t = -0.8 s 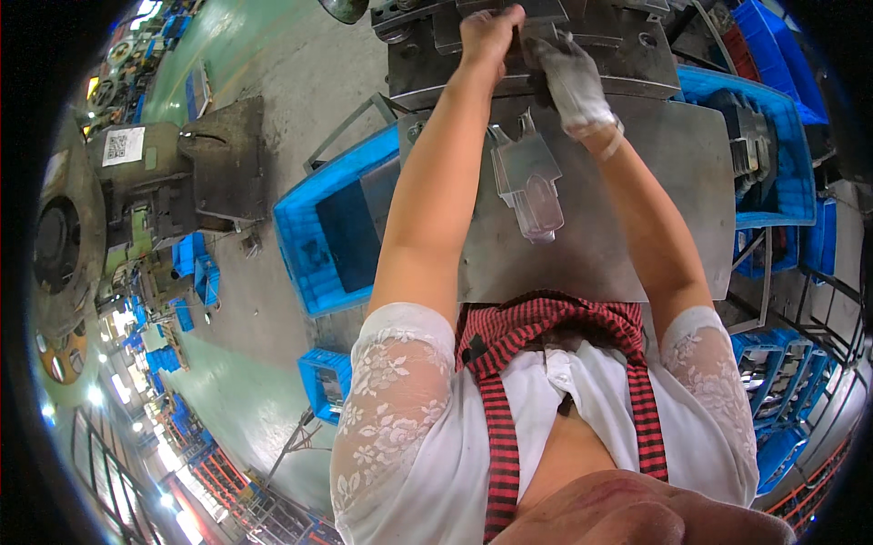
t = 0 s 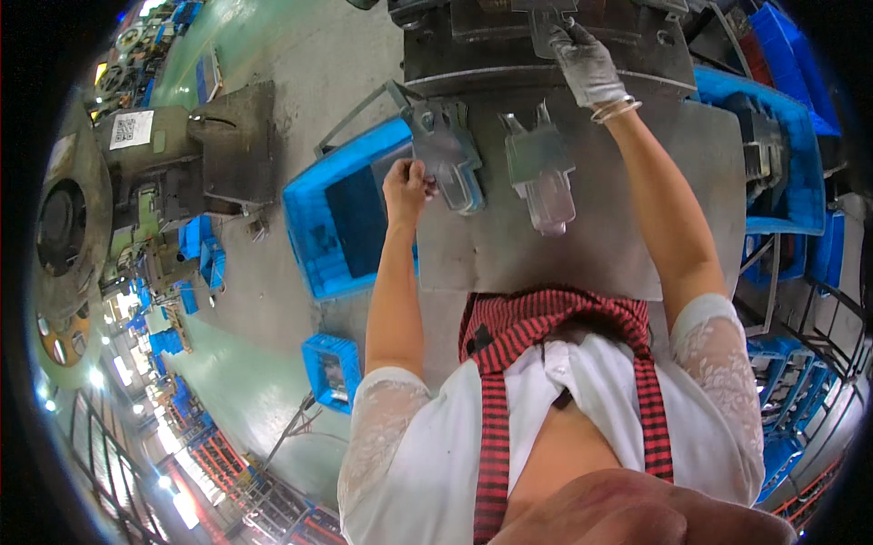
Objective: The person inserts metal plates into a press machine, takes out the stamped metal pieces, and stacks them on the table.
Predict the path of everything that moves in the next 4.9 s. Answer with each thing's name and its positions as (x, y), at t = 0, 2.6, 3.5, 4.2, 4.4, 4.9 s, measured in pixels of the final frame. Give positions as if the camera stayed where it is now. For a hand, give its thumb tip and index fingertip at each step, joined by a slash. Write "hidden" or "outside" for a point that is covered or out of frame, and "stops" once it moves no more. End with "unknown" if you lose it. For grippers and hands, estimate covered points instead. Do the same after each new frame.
forked metal plate: (442, 153) (552, 52) (546, 160) (546, 160) (546, 160) hidden
forked metal plate: hidden (447, 102) outside (546, 3) (568, 48) (547, 167)
forked metal plate: hidden hidden (449, 140) (449, 140) (449, 140) (468, 145)
left hand: (422, 164)/(426, 171) (430, 118)/(428, 121) (513, 149)/(500, 167) (511, 124)/(491, 121) (515, 121)/(488, 113) (480, 149)/(445, 139)
right hand: (554, 49)/(549, 32) (578, 58)/(576, 52) (546, 37)/(546, 26) (549, 39)/(551, 24) (564, 94)/(562, 81) (609, 161)/(602, 143)

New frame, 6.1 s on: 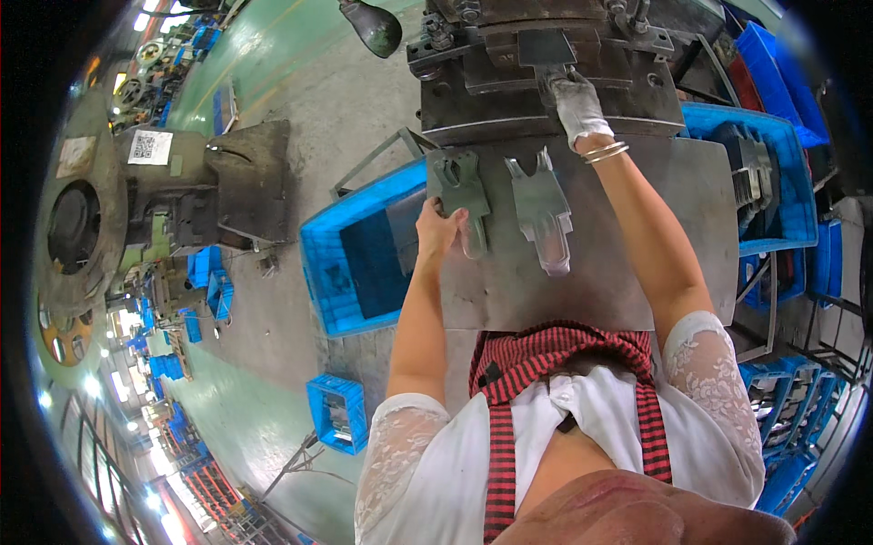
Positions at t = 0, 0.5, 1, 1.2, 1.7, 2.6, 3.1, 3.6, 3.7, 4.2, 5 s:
forked metal plate: (547, 54) (567, 48) (567, 88) (545, 209) (545, 209) (545, 209) hidden hidden hidden hidden hidden
forked metal plate: (464, 199) (454, 192) (474, 159) (516, 157) (548, 52) (553, 100) (532, 204) (532, 204) (532, 204) hidden hidden
forked metal plate: hidden hidden hidden hidden (463, 192) (461, 157) (540, 54) (540, 55) (530, 61) (533, 201) (533, 201)
forked metal plate: hidden hidden hidden hidden hidden hidden hidden (456, 202) (440, 208) (541, 83) (540, 54)
left hand: (461, 210)/(434, 199) (427, 196)/(430, 199) (456, 177)/(456, 174) (509, 166)/(504, 165) (482, 187)/(454, 174) (437, 172)/(446, 179) (523, 54)/(521, 64) (454, 214)/(426, 213) (437, 205)/(418, 203) (528, 82)/(519, 80) (447, 201)/(431, 202)
right hand: (552, 86)/(543, 75) (568, 63)/(563, 63) (583, 115)/(579, 100) (592, 204)/(590, 193) (569, 84)/(560, 70) (561, 141)/(549, 136) (539, 85)/(539, 71) (551, 78)/(544, 69) (553, 83)/(546, 71) (574, 142)/(575, 137) (557, 73)/(553, 64)

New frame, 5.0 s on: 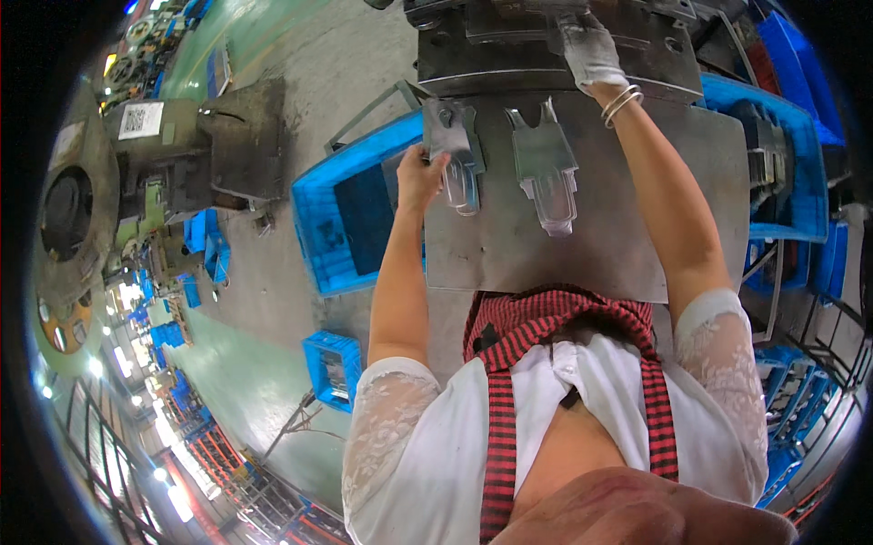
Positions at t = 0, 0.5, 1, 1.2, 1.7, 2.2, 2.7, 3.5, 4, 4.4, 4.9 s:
forked metal plate: (561, 11) (546, 169) (546, 169) (546, 169) hidden hidden hidden hidden hidden hidden hidden
forked metal plate: (452, 150) (559, 41) (577, 36) (609, 22) (573, 119) (552, 166) (552, 166) (552, 166) hidden hidden hidden
forked metal plate: hidden hidden hidden (474, 147) (471, 132) (593, 72) (559, 10) (564, 13) (537, 156) (536, 163) (541, 162)
forked metal plate: hidden hidden hidden hidden hidden hidden (461, 156) (461, 156) (461, 156) (426, 160) (541, 87)
left hand: (452, 155)/(434, 155) (540, 42)/(533, 42) (502, 106)/(459, 91) (501, 173)/(459, 153) (454, 132)/(458, 138) (521, 117)/(496, 100) (537, 124)/(506, 104) (567, 156)/(554, 127) (537, 149)/(489, 123) (427, 160)/(404, 156) (420, 111)/(419, 110)
right hand: (577, 32)/(573, 23) (589, 152)/(593, 156) (591, 56)/(577, 31) (612, 32)/(611, 24) (604, 136)/(596, 120) (612, 113)/(596, 91) (565, 44)/(556, 35) (567, 33)/(559, 20) (569, 185)/(577, 189) (570, 172)/(568, 164) (536, 115)/(528, 102)

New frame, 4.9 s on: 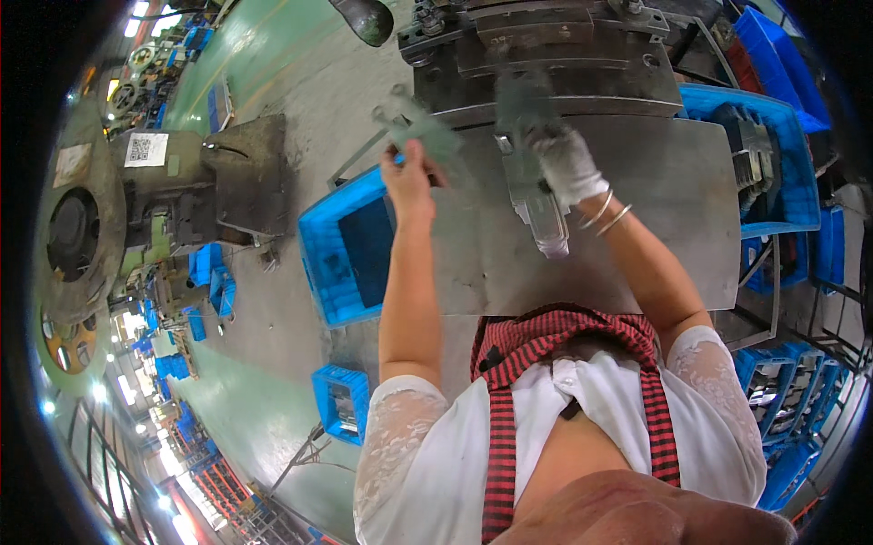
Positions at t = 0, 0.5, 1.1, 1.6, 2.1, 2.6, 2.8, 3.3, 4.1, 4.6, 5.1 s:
forked metal plate: (528, 112) (535, 37) (540, 34) (537, 182) (537, 182) hidden hidden hidden hidden hidden hidden
forked metal plate: (428, 139) (440, 180) (457, 149) (537, 33) (533, 30) (552, 155) (530, 182) stops
bunch of metal plates: hidden hidden hidden hidden hidden hidden hidden hidden (397, 235) (341, 264) (444, 276)
left hand: (418, 142)/(417, 141) (433, 195)/(435, 185) (442, 161)/(453, 162) (529, 40)/(526, 53) (554, 158)/(548, 131) (535, 159)/(493, 140) (539, 165)/(494, 142) (418, 192)/(395, 191) (397, 205)/(382, 201) (312, 252)/(294, 249) (381, 267)/(380, 234)
right hand: (526, 139)/(518, 126) (545, 65)/(531, 46) (557, 55)/(550, 47) (585, 138)/(585, 123) (550, 63)/(541, 52) (582, 173)/(577, 158) (606, 191)/(600, 184) (645, 193)/(636, 178) (645, 197)/(637, 188) (562, 205)/(556, 184) (456, 255)/(432, 261)

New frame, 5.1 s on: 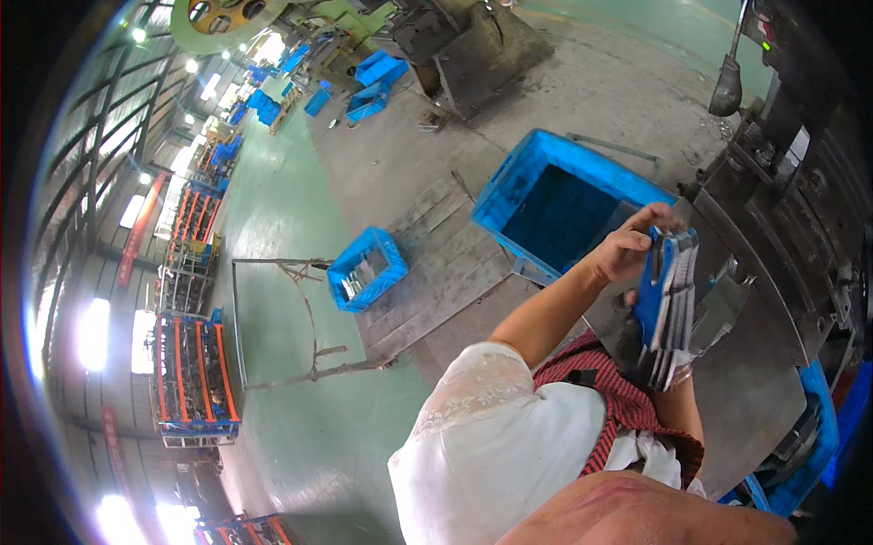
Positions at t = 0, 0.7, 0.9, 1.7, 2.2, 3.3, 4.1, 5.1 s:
bunch of metal plates: (668, 300) (667, 271) (669, 273) (700, 275) stops
forked metal plate: hidden hidden hidden (767, 279) (795, 239) (774, 265) (706, 304) hidden
forked metal plate: hidden hidden hidden hidden (670, 251) (730, 231) (796, 247) (727, 304)
left hand: (646, 247)/(661, 229) (690, 263)/(676, 232) (680, 266)/(671, 231) (694, 239)/(684, 206) (663, 250)/(643, 248) (716, 221)/(711, 231) (714, 260)/(695, 249) (661, 233)/(649, 227)
right hand: (671, 295)/(649, 279) (682, 298)/(683, 287) (656, 306)/(667, 291) (747, 287)/(752, 275) (787, 242)/(785, 241) (758, 291)/(759, 287) (783, 253)/(782, 242) (735, 343)/(736, 340)

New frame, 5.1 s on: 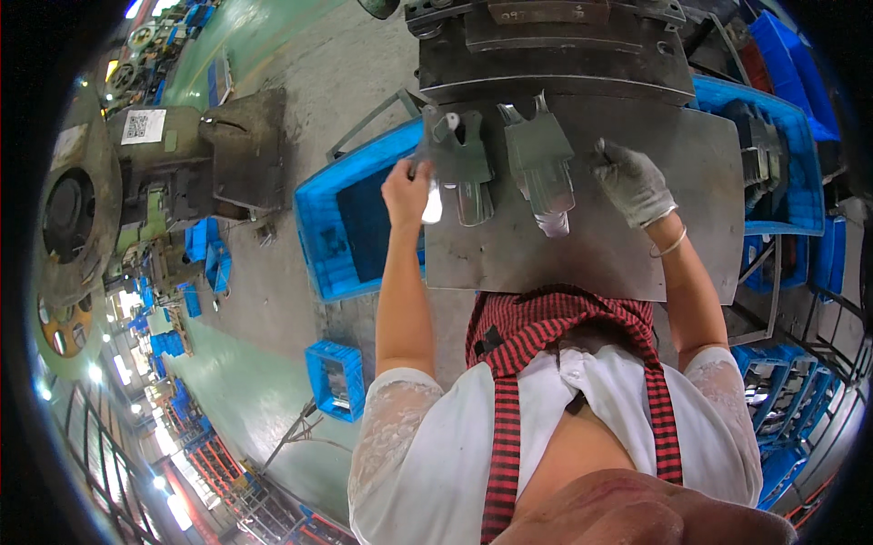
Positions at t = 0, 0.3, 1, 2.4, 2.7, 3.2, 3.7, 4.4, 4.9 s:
forked metal plate: (434, 163) (526, 65) (545, 21) (543, 157) (543, 157) hidden hidden hidden hidden
forked metal plate: hidden hidden (440, 170) (565, 19) (570, 63) (535, 152) (535, 152) (535, 152) hidden
forked metal plate: hidden hidden hidden (463, 149) (463, 149) (448, 165) (562, 39) (555, 25) (535, 151)
forked metal plate: hidden hidden hidden hidden hidden hidden (462, 161) (440, 126) (558, 29)
left hand: (434, 160)/(423, 167) (472, 105)/(457, 104) (428, 173)/(425, 189) (474, 168)/(450, 168) (529, 131)/(497, 122) (446, 171)/(428, 175) (476, 149)/(428, 134) (430, 138)/(437, 149) (544, 32)/(546, 36)
right hand: (592, 165)/(593, 159) (545, 105)/(532, 96) (554, 38)/(552, 36) (599, 21)/(584, 6) (594, 98)/(586, 87) (570, 201)/(587, 206) (572, 74)/(566, 61) (565, 50)/(564, 40) (587, 117)/(590, 121)

